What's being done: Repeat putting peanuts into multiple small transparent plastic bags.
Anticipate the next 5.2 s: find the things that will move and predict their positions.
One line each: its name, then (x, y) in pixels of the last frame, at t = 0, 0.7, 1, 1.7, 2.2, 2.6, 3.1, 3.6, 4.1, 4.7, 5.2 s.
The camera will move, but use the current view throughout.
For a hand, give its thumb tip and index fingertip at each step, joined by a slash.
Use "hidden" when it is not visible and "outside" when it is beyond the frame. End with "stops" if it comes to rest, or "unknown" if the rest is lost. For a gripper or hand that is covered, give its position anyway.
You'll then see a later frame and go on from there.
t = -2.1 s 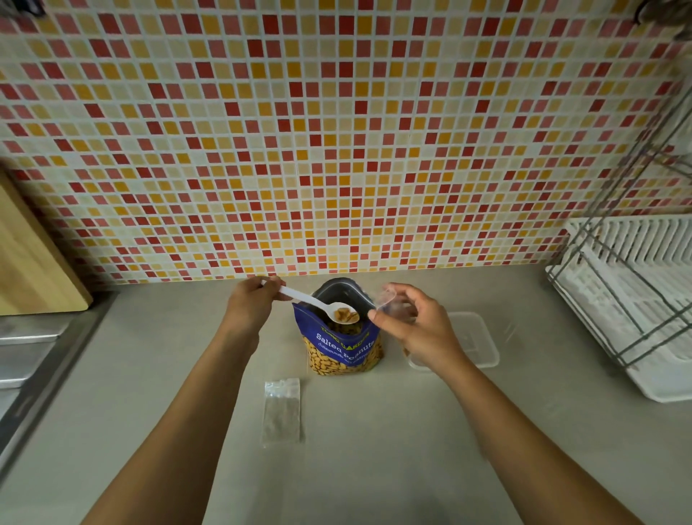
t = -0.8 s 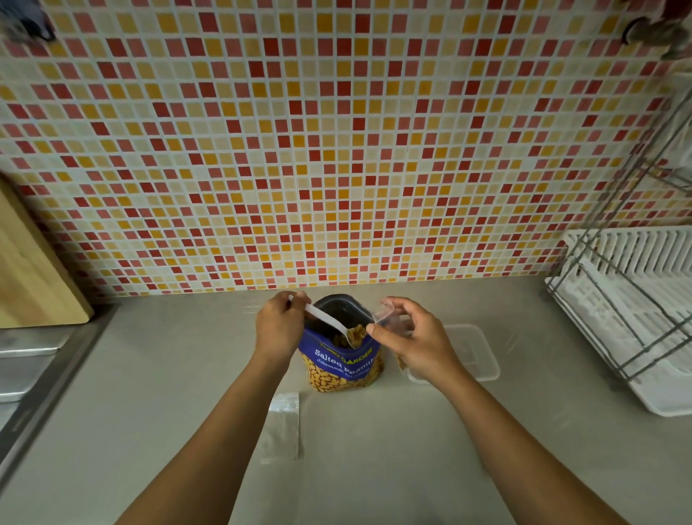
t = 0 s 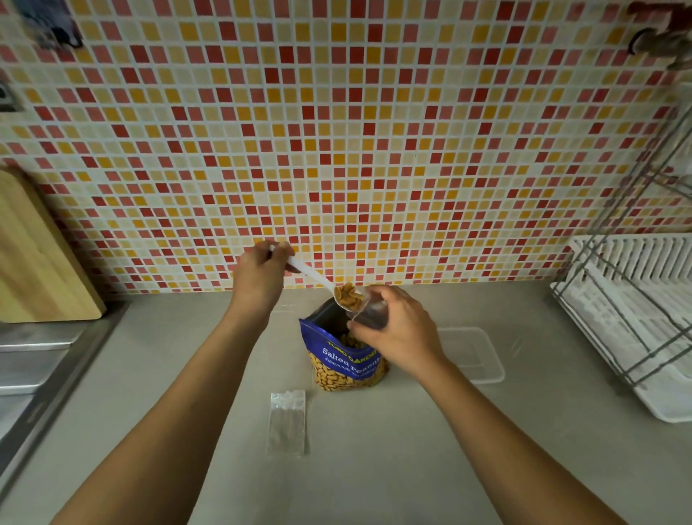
white plastic spoon: (319, 278) (330, 324) hidden hidden hidden hidden hidden hidden hidden hidden hidden
small clear zip bag: (372, 312) (388, 333) (408, 346) (476, 436) (473, 449) stops
small clear zip bag: (287, 422) (287, 422) (287, 422) (287, 422) (287, 422) (287, 422) (289, 419) (292, 421) (314, 399) (380, 321) (372, 313)
left hand: (284, 238)/(296, 248) (322, 302)/(313, 294) (366, 343)/(363, 322) (473, 453)/(473, 455) (462, 455)/(453, 457) (399, 421)/(399, 425) (283, 408)/(285, 388) (284, 409)/(283, 406) (292, 377)/(295, 376) (343, 320)/(345, 308) (328, 304)/(334, 302)
right hand: (347, 321)/(364, 288) (373, 302)/(399, 307) (390, 303)/(421, 314) (475, 409)/(473, 403) (480, 424)/(472, 423) (447, 415)/(443, 405) (347, 472)/(363, 434) (347, 469)/(361, 418) (326, 420)/(346, 387) (411, 318)/(425, 279) (402, 307)/(415, 268)

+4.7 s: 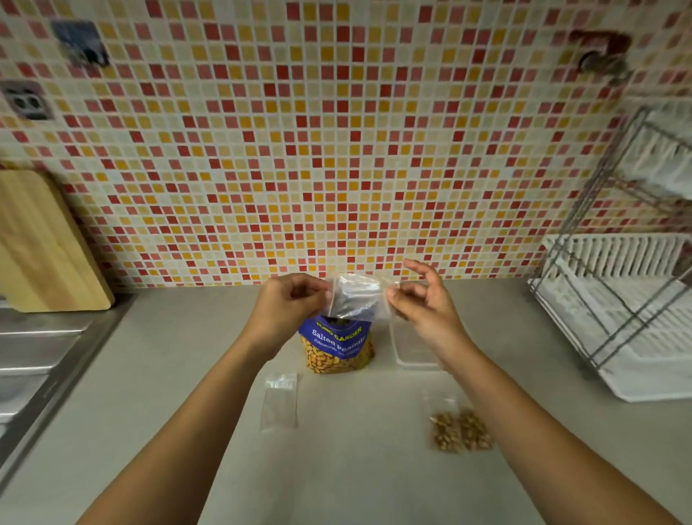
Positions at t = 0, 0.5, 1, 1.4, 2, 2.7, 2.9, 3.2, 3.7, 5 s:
white plastic spoon: hidden hidden hidden hidden (333, 314) (322, 314) (325, 313) (325, 307) (298, 296) (329, 311)
small clear zip bag: (359, 298) (353, 292) (349, 302) (369, 296) (372, 310) (375, 313) (376, 313) (383, 304) (368, 304) (374, 305)
left hand: (326, 295)/(328, 284) (314, 282)/(319, 281) (328, 295)/(330, 292) (303, 278)/(288, 276) (338, 290)/(332, 294) (314, 289)/(314, 297) (307, 283)/(308, 291) (293, 279)/(294, 285) (260, 272)/(260, 273) (322, 289)/(320, 292)
right hand: (384, 293)/(397, 261) (378, 285)/(390, 254) (332, 322)/(337, 265) (349, 305)/(359, 274) (354, 315)/(363, 291) (356, 319)/(365, 295) (358, 318)/(365, 294) (361, 308)/(372, 280) (349, 315)/(359, 282) (355, 306)/(366, 284)

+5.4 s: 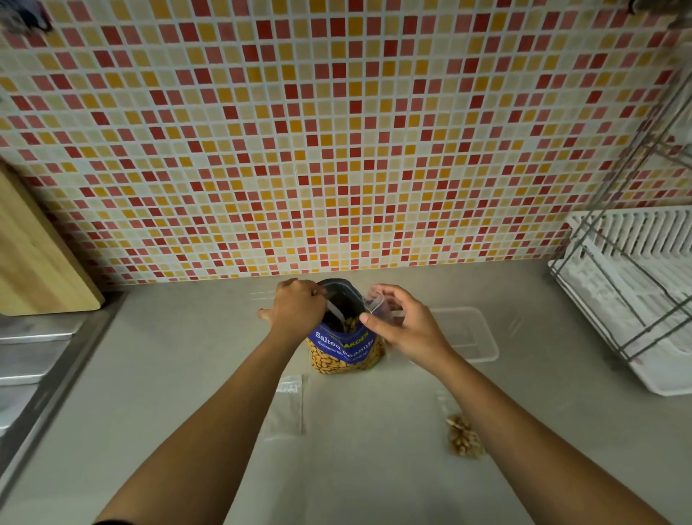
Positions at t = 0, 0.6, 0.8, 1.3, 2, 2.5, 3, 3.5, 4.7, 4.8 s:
white plastic spoon: (334, 310) (331, 303) (329, 300) (297, 293) (331, 261) (316, 295) (312, 311) stops
small clear zip bag: (382, 308) (390, 305) (396, 298) (376, 304) (355, 298) (374, 323) (387, 325) (415, 376) (428, 426) (428, 426)
left hand: (320, 289)/(327, 298) (304, 279)/(309, 283) (296, 275)/(297, 275) (259, 269)/(257, 267) (317, 220)/(317, 234) (296, 255)/(296, 259) (368, 340)/(361, 325) (414, 380)/(416, 392) (280, 414)/(262, 405) (280, 413)/(260, 404)
right hand: (362, 315)/(371, 286) (370, 308)/(382, 278) (374, 301)/(386, 271) (356, 315)/(367, 278) (331, 306)/(346, 272) (353, 304)/(375, 286) (371, 295)/(395, 295) (420, 345)/(422, 345) (332, 444)/(350, 406) (332, 444)/(351, 405)

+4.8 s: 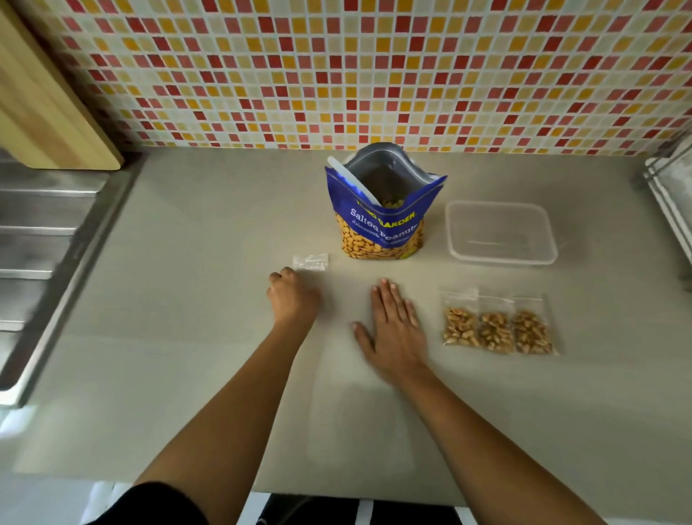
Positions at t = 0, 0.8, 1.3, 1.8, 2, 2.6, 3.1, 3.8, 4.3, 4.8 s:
small clear zip bag: (310, 273) (310, 281) (326, 277) (356, 307) (358, 299) (415, 244) (422, 206) (421, 190) (427, 194) (439, 191)
small clear zip bag: hidden hidden (311, 303) (297, 304) stops
left hand: (308, 290)/(288, 279) (310, 297)/(308, 294) (302, 289)/(302, 299) (288, 305)/(256, 291) (311, 276)/(309, 271) (384, 235)/(402, 234) (386, 192)/(397, 189) (372, 176)/(382, 173) (387, 177)/(396, 175) (348, 152)/(329, 142)
right hand: (358, 323)/(380, 292) (343, 289)/(346, 286) (321, 286)/(335, 286) (360, 285)/(356, 282) (361, 282)/(363, 269) (435, 249)/(456, 195) (441, 198)/(458, 141) (403, 229)/(423, 130) (394, 217)/(411, 154) (411, 201)/(429, 165)

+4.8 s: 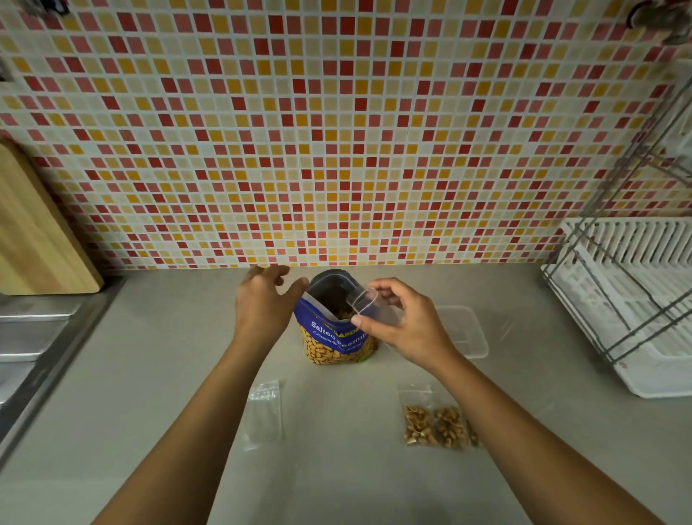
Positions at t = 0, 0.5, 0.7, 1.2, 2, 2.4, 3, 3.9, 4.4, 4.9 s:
white plastic spoon: (319, 306) (322, 292) (325, 297) (330, 308) (317, 296) (290, 277) (332, 244) (336, 309) (326, 300) (319, 292)
small clear zip bag: (375, 308) (375, 309) (372, 309) (375, 309) (387, 300) (368, 297) (364, 289) (373, 307) (388, 314) (390, 303)
left hand: (306, 281)/(291, 272) (319, 267)/(315, 265) (325, 285)/(320, 281) (317, 281)/(326, 292) (278, 269)/(288, 273) (253, 250)/(256, 250) (301, 185)/(311, 199) (324, 286)/(327, 294) (300, 274)/(309, 278) (285, 269)/(291, 272)
right hand: (354, 319)/(366, 290) (357, 311)/(370, 287) (356, 314)/(370, 290) (357, 317)/(371, 291) (364, 310)/(379, 279) (346, 309)/(363, 277) (338, 293)/(356, 269) (353, 309)/(366, 288) (365, 307)/(379, 285) (365, 299)/(382, 277)

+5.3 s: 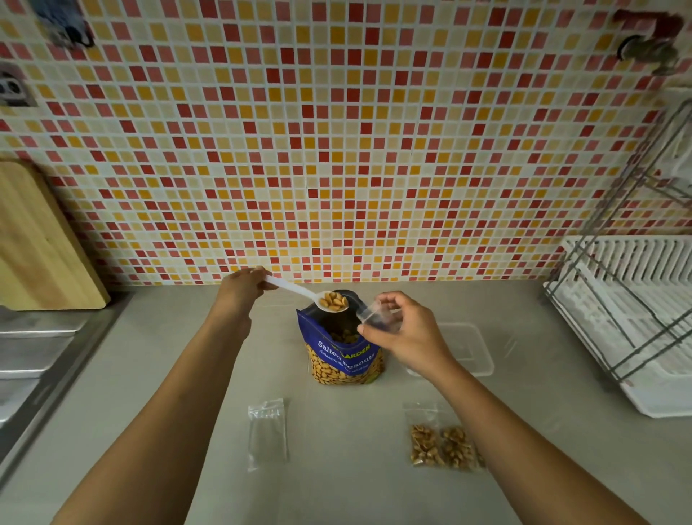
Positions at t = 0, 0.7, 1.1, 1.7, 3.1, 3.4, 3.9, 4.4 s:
white plastic spoon: (303, 291) (306, 250) (317, 321) stops
small clear zip bag: (382, 319) (382, 326) (394, 335) (392, 380) (390, 436) stops
small clear zip bag: (267, 434) (267, 434) (267, 434) (267, 434) (270, 423) (269, 429) (302, 409) (364, 354)
left hand: (264, 265)/(262, 264) (282, 218)/(291, 228) (317, 306)/(304, 287) (390, 399)/(395, 394) (259, 413)/(266, 392) (263, 414)/(267, 397) (286, 404)/(283, 401) (335, 346)/(338, 345)
right hand: (358, 327)/(375, 300) (358, 311)/(380, 297) (378, 306)/(405, 307) (401, 352)/(401, 344) (309, 455)/(322, 419) (307, 461)/(324, 424) (313, 417)/(326, 396) (386, 352)/(400, 310)

